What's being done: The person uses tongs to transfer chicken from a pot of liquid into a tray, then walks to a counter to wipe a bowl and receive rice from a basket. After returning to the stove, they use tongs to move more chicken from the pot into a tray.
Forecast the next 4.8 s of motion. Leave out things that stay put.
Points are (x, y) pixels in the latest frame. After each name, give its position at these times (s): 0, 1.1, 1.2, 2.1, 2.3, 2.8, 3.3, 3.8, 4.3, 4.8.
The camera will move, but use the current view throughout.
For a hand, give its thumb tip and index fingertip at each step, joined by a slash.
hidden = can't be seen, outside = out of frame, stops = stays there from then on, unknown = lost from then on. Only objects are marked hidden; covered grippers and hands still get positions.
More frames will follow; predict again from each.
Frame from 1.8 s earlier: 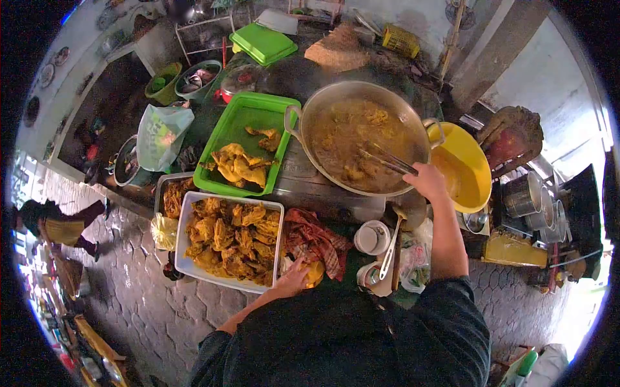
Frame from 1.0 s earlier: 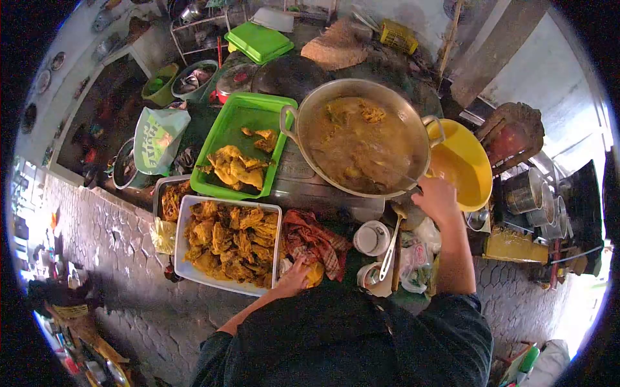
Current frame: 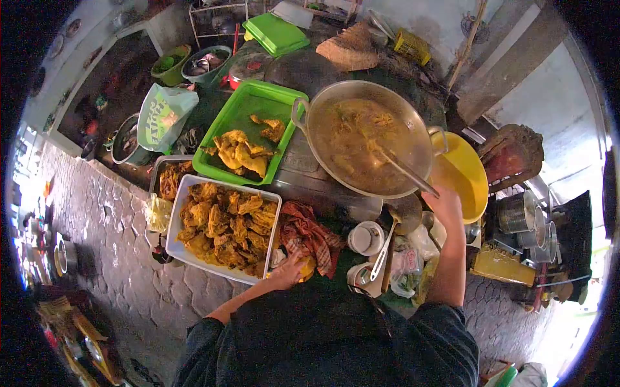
metal tongs: (407, 171) (396, 186) (394, 188) (392, 193) (390, 190) (389, 182) (323, 132) (325, 109) (253, 151) (287, 170)
yellow cooked chicken piece: (374, 150) (360, 148) (358, 149) (340, 139) (339, 137) (350, 155) (305, 122) (304, 99) (245, 138) (257, 141)
left hand: (303, 273)/(305, 260) (311, 217)/(313, 208) (325, 195)/(327, 186) (352, 166)/(353, 156) (352, 168)/(355, 154) (312, 251)/(312, 244) (288, 262)/(287, 256) (276, 262)/(276, 256) (263, 270)/(264, 263) (275, 267)/(276, 261)
right hand: (426, 196)/(432, 190) (412, 215)/(415, 224) (406, 217)/(410, 226) (397, 221)/(395, 220) (394, 219)/(393, 218) (399, 212)/(399, 218) (339, 165)/(343, 171) (348, 149)/(354, 155) (266, 171)/(275, 177) (302, 201)/(316, 197)

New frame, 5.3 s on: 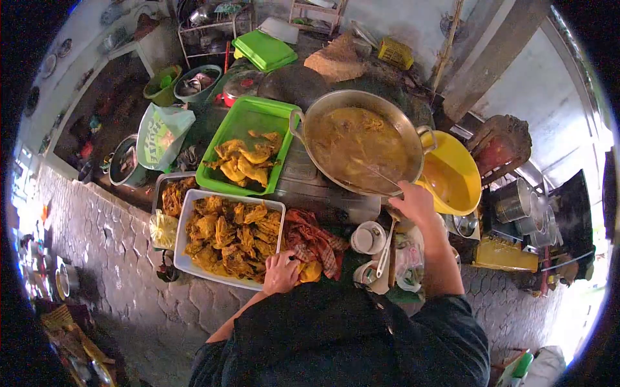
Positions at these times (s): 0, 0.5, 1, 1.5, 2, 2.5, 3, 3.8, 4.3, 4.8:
metal tongs: (381, 174) (366, 155) (413, 160) (384, 171) (396, 159) (381, 162) (381, 167) (395, 172) (412, 162) (399, 146)
left hand: (297, 269)/(298, 263) (299, 269)/(300, 262) (304, 268)/(306, 262) (310, 269)/(312, 261) (308, 269)/(311, 262) (308, 273)/(310, 265) (306, 275)/(308, 267) (305, 273)/(305, 268) (307, 273)/(309, 267) (300, 274)/(300, 269)
right hand: (391, 198)/(402, 185) (371, 161)/(377, 158) (434, 167)/(431, 155) (392, 183)/(396, 179) (411, 179)/(417, 175) (386, 178)/(389, 180) (390, 179)/(393, 179) (406, 194)/(411, 191) (419, 181)/(429, 177) (409, 148)/(409, 147)

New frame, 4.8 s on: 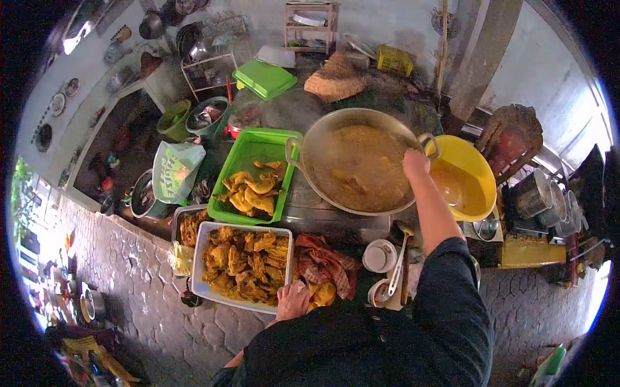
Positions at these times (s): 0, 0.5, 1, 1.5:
metal tongs: (399, 160) (396, 152) (397, 141) (347, 172)
right hand: (409, 160)/(410, 159) (407, 163)/(411, 159) (407, 153)/(412, 151) (364, 179)/(369, 174)

